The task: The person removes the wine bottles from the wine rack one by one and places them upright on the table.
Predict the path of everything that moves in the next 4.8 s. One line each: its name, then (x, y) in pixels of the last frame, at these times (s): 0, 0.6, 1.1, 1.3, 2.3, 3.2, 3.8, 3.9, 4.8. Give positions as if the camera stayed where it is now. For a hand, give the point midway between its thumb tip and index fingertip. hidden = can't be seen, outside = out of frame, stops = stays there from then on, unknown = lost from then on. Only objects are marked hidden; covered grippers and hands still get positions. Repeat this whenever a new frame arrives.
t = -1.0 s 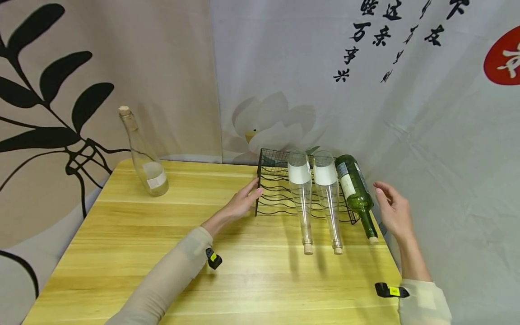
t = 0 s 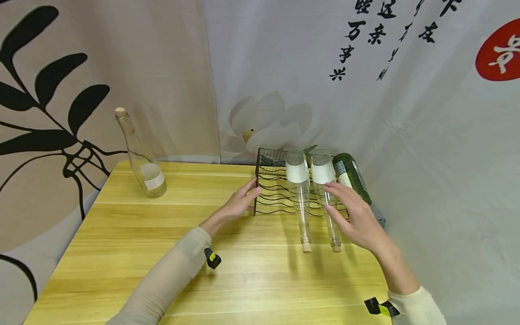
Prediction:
right hand: (321, 198) (307, 215) (301, 227) (300, 229) (297, 236) (296, 230) stops

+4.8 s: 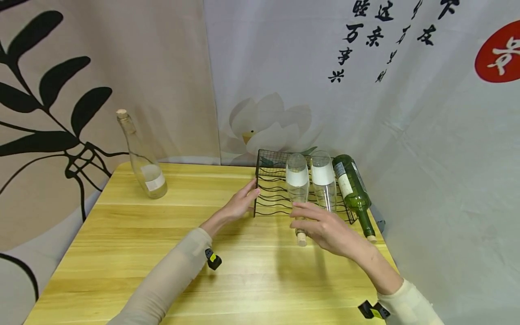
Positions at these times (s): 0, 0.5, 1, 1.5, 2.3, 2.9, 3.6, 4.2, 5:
clear glass bottle with cork and white label: (298, 191) (299, 183) (299, 175) (298, 170) (297, 167) (303, 168) (307, 183) (292, 204) (264, 226)
right hand: (293, 229) (297, 210) (300, 197) (299, 185) (295, 174) (306, 167) (315, 168) (301, 178) (267, 199)

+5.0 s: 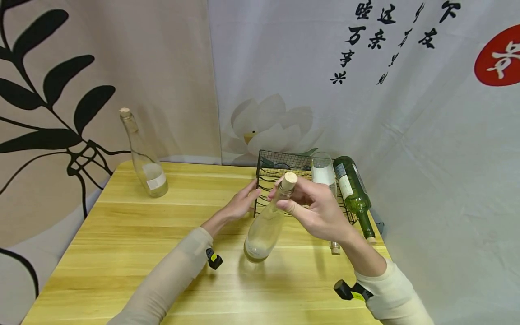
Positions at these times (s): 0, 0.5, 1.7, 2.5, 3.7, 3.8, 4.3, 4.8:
clear glass bottle with cork and white label: (266, 226) (260, 234) (253, 237) stops
right hand: (269, 199) (260, 209) (250, 214) (251, 213) (260, 203) (265, 199) (302, 177) (338, 168)

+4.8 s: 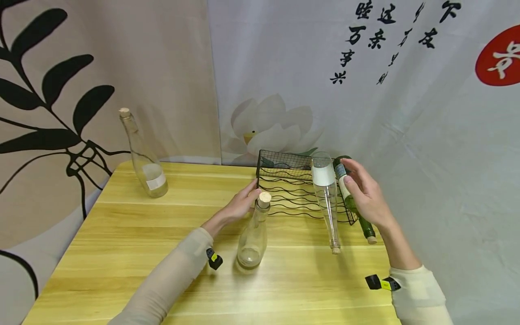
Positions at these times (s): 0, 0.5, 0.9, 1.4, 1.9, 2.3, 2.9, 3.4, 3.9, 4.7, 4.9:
left hand: (254, 183) (254, 183) (254, 183) (254, 183) (254, 183) (254, 183) (254, 183) (251, 177) (246, 172) (255, 199) (258, 206)
right hand: (338, 168) (363, 169) (369, 179) (365, 188) (362, 191) stops

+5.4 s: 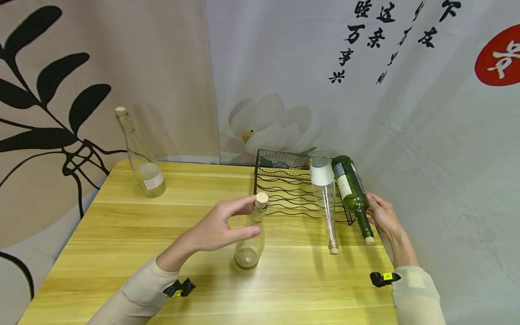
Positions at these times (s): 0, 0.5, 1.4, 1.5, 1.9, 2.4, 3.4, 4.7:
clear glass bottle with cork and white label: (251, 240) (251, 238) (251, 239) (251, 239) (251, 238) (242, 227) (207, 188) (175, 162)
left hand: (258, 213) (261, 216) (260, 216) (260, 216) (259, 213) (248, 203) (206, 159) (170, 126)

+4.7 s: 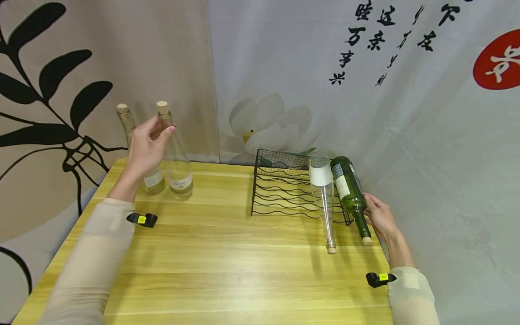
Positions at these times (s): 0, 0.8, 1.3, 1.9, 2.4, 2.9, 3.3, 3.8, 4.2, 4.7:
left hand: (171, 124) (165, 125) (165, 127) (164, 126) (161, 121) (154, 115) (152, 110) (154, 104) (180, 110) (227, 142)

